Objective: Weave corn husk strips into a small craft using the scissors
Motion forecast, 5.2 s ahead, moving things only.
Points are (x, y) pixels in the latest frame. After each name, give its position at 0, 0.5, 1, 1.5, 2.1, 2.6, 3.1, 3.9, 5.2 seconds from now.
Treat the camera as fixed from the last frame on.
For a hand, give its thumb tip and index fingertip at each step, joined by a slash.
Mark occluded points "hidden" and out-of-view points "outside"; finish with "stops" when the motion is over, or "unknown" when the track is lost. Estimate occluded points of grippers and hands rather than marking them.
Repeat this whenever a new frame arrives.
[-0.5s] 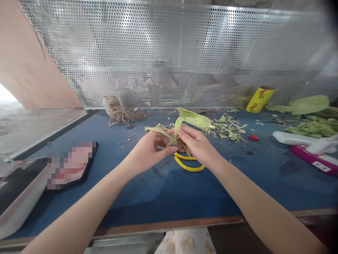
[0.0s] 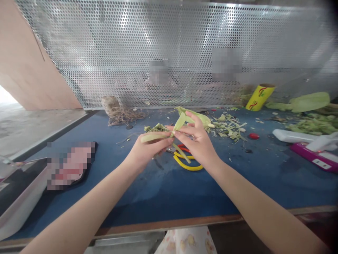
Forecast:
pale green corn husk strips: (173, 136) (172, 144) (169, 136) (168, 137) (170, 134) (172, 134) stops
left hand: (174, 140)/(173, 140) (178, 146)/(176, 149) (172, 140)/(170, 137) (171, 141)/(168, 140) (169, 133)/(174, 137) (170, 132)/(175, 128) (172, 143)/(162, 122) (176, 144)/(175, 148) (171, 142)/(167, 135)
right hand: (174, 134)/(170, 130) (179, 130)/(172, 128) (174, 144)/(177, 139) (178, 143)/(183, 151) (171, 143)/(170, 139) (171, 139)/(167, 143) (172, 137)/(172, 138) (175, 132)/(167, 127) (175, 140)/(171, 140)

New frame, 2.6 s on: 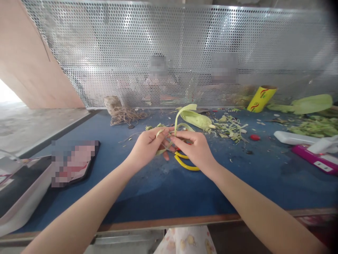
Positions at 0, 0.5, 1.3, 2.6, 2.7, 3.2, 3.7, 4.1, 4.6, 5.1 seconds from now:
left hand: (171, 131)/(177, 128) (174, 143)/(164, 122) (178, 144)/(177, 148) (172, 142)/(168, 135) (172, 141)/(171, 138) (171, 138)/(172, 138) (174, 146)/(162, 121) (172, 136)/(175, 133) (164, 131)/(168, 132) (173, 137)/(178, 131)
right hand: (172, 139)/(169, 143) (173, 137)/(173, 138) (177, 132)/(168, 127) (176, 140)/(172, 140) (176, 141)/(173, 142) (178, 142)/(177, 142) (171, 145)/(171, 145) (174, 139)/(170, 141) (180, 128)/(171, 134) (177, 130)/(170, 126)

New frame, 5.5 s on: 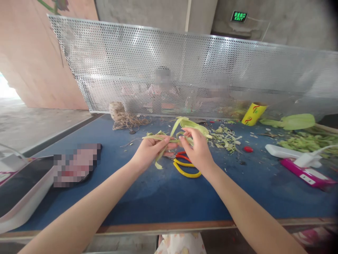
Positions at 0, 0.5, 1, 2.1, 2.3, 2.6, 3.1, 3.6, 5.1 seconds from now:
pale green corn husk strips: (171, 140) (171, 140) (168, 139) (170, 142) (169, 142) (170, 146) (172, 146) (172, 148) (175, 149)
left hand: (172, 140)/(174, 140) (172, 143)/(172, 140) (170, 142)/(169, 138) (173, 146)/(171, 143) (172, 147)/(171, 144) (176, 154)/(176, 150) (177, 153)/(179, 152) (178, 155)/(181, 153) (179, 152)/(181, 160)
right hand: (182, 139)/(183, 131) (173, 154)/(168, 154) (173, 157)/(170, 160) (176, 144)/(181, 147) (178, 147)/(177, 147) (175, 150)/(175, 151) (176, 148)/(177, 145) (175, 148)/(185, 151) (178, 152)/(177, 138)

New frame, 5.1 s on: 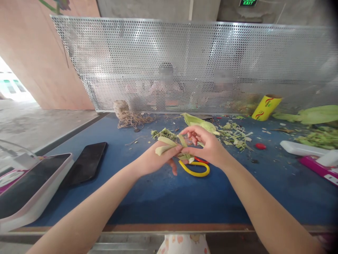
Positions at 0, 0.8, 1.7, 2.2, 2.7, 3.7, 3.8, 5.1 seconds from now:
pale green corn husk strips: (180, 147) (180, 154) (179, 154) (180, 152) (179, 153) (179, 148) (180, 147) (175, 138)
left hand: (185, 149)/(187, 159) (188, 158)/(190, 164) (184, 153)/(187, 160) (181, 147)/(188, 155) (183, 148)/(186, 158) (182, 149)/(184, 155) (183, 151)/(184, 153) (178, 141)/(180, 139)
right hand: (183, 150)/(182, 135) (184, 148)/(182, 151) (190, 151)/(181, 156) (183, 150)/(190, 151) (191, 157)/(183, 163) (183, 159)/(184, 160) (183, 159)/(183, 160) (182, 145)/(181, 148)

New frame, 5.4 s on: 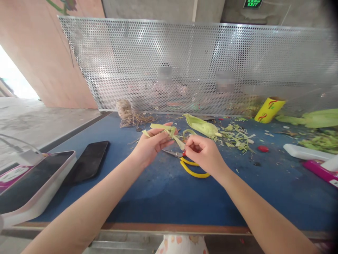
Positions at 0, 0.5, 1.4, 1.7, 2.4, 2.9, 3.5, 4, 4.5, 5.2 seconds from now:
pale green corn husk strips: (171, 133) (179, 139) (182, 140) (185, 139) (188, 134) (181, 144) (178, 140) (181, 142) (185, 146) (178, 140)
left hand: (172, 135)/(175, 127) (180, 143)/(184, 139) (181, 140)/(183, 147) (177, 137)/(177, 139) (180, 140)/(179, 146) (177, 141)/(178, 134) (182, 146)/(182, 147) (186, 148)/(183, 144) (189, 154)/(189, 151) (183, 145)/(181, 145)
right hand: (186, 151)/(190, 154) (178, 151)/(178, 139) (176, 145)/(174, 131) (180, 143)/(174, 135) (187, 136)/(188, 138) (185, 135)/(176, 133) (181, 143)/(175, 135) (186, 135)/(177, 137) (199, 128)/(186, 123) (182, 148)/(188, 155)

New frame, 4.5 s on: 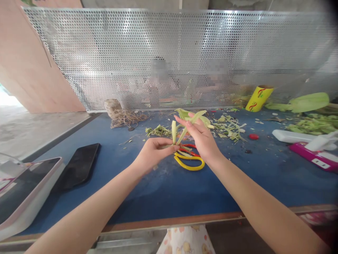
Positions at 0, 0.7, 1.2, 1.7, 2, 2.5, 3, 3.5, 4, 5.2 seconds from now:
pale green corn husk strips: (176, 142) (169, 137) (166, 137) (172, 137) (173, 137) (172, 138) (169, 140) (168, 137) (165, 137) (171, 138)
left hand: (180, 149)/(181, 147) (174, 141)/(173, 141) (168, 137)/(169, 144) (171, 145)/(162, 125) (174, 146)/(165, 130) (171, 139)/(172, 139) (168, 137)/(167, 140) (177, 143)/(175, 142) (174, 143)/(172, 141) (177, 144)/(178, 142)
right hand: (188, 122)/(176, 118) (174, 144)/(180, 151) (176, 144)/(182, 150) (171, 145)/(171, 144) (174, 143)/(173, 143) (171, 147)/(171, 147) (168, 147)/(174, 153) (176, 134)/(174, 138) (175, 145)/(176, 148) (174, 136)/(177, 140)

